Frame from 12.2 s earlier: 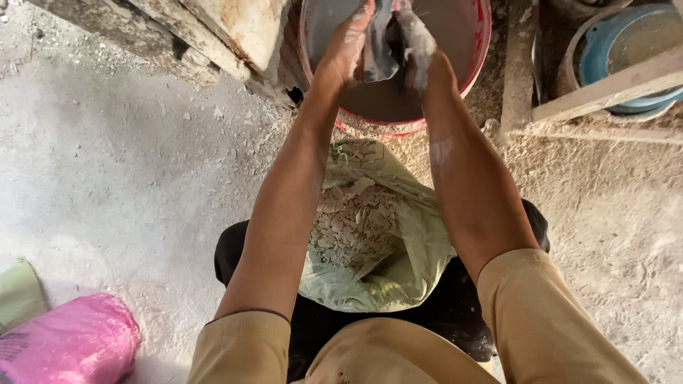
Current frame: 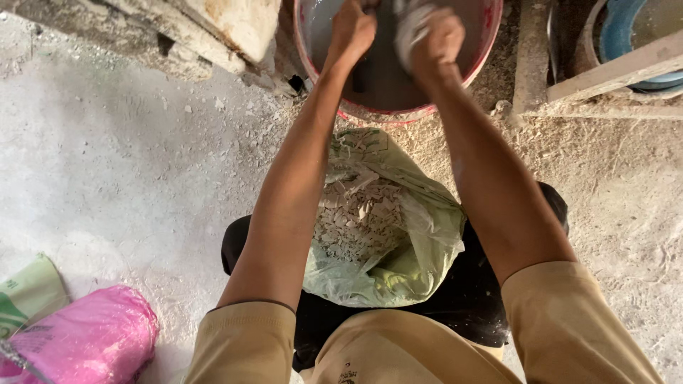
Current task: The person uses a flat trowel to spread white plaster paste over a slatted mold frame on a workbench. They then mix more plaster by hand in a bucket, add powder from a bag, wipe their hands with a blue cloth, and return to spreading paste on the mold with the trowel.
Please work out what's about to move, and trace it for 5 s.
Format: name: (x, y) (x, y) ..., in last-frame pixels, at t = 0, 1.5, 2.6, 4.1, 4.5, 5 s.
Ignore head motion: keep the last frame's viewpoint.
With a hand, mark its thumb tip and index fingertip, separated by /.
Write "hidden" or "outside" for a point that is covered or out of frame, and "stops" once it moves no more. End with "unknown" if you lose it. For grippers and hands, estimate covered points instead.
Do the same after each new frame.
dark notched profile scraper: (368, 9) (379, 31) hidden outside outside hidden
right hand: (410, 7)/(408, 14) (378, 11)/(376, 22) (359, 3)/(354, 13) outside (349, 9)/(350, 22) outside/(368, 3)

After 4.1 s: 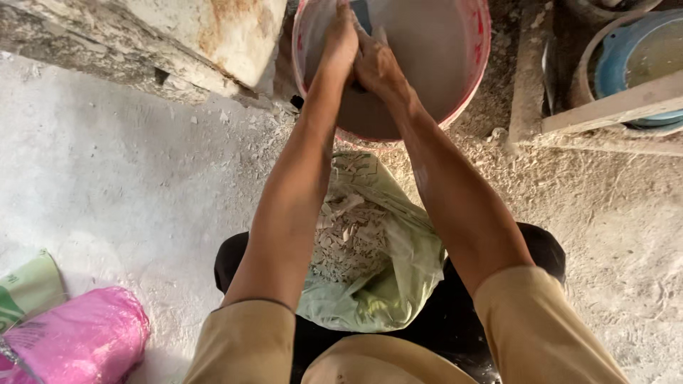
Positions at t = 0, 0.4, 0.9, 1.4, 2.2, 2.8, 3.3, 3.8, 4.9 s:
dark notched profile scraper: (361, 17) (360, 26) hidden hidden (359, 98) (355, 37) (355, 101) (334, 223) outside
dark rectangular flat scraper: hidden hidden hidden hidden hidden (418, 45) (433, 49) (544, 309) outside
left hand: (373, 10)/(357, 15) (398, 29)/(374, 30) (423, 69)/(406, 62) (407, 41)/(398, 53) (349, 25)/(349, 22) (363, 22)/(361, 20) (352, 48)/(346, 44) (314, 240)/(311, 230) outside
right hand: (355, 15)/(366, 11) (355, 35)/(356, 46) (367, 24)/(374, 29) (368, 29)/(373, 35) (418, 44)/(432, 24) (425, 33)/(434, 24) (447, 61)/(456, 72) (525, 318)/(523, 307) outside

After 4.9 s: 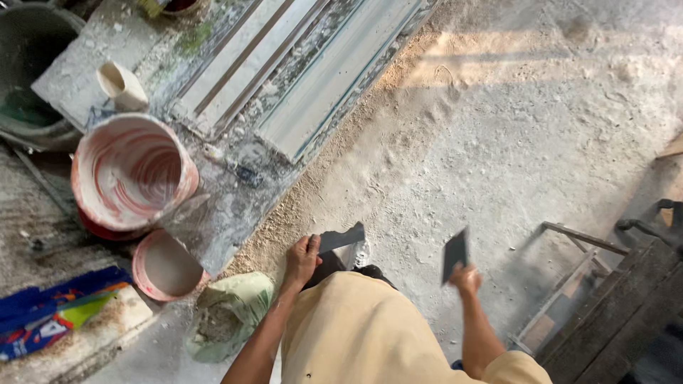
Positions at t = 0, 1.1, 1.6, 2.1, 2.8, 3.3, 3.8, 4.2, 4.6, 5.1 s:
dark notched profile scraper: (340, 237) (288, 151) (268, 127) (277, 154) (259, 124) stops
dark rectangular flat scraper: (456, 254) outside outside hidden hidden hidden hidden hidden hidden hidden
blue cloth with colorful print: (59, 315) (59, 315) (59, 315) (59, 315) (59, 315) (59, 315) (59, 315) (97, 297) (67, 287) (42, 303)
left hand: (316, 237)/(317, 248) (261, 160)/(275, 168) (257, 139)/(268, 146) (274, 209)/(263, 221) (269, 250)/(277, 256) (229, 332)/(227, 334) (110, 359)/(115, 354) (111, 290)/(107, 286) (2, 303)/outside (19, 305)/(11, 301)
right hand: (453, 257)/(460, 269) outside (249, 79)/(236, 79) (283, 130)/(286, 134) (239, 111)/(240, 128) (173, 284)/(176, 276) outside outside/(13, 323) outside outside

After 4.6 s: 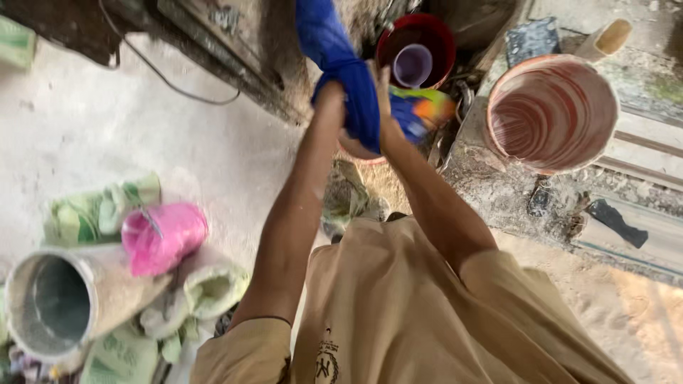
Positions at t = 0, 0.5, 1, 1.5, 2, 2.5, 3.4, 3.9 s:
blue cloth with colorful print: (352, 85) (338, 76) (333, 66) (316, 79) (335, 71) (354, 100) (300, 144) (310, 119)
left hand: (360, 67)/(354, 56) (361, 82)/(357, 68) (386, 124)/(382, 110) (360, 91)/(354, 80) (353, 43)/(347, 32) (370, 119)/(365, 109) (288, 178)/(274, 171) (331, 162)/(322, 144)
right hand: (355, 68)/(349, 63) (370, 67)/(386, 62) (389, 74)/(391, 79) (360, 76)/(354, 62) (383, 60)/(350, 49) (397, 7)/(379, 3) (298, 204)/(298, 206) (312, 131)/(348, 118)

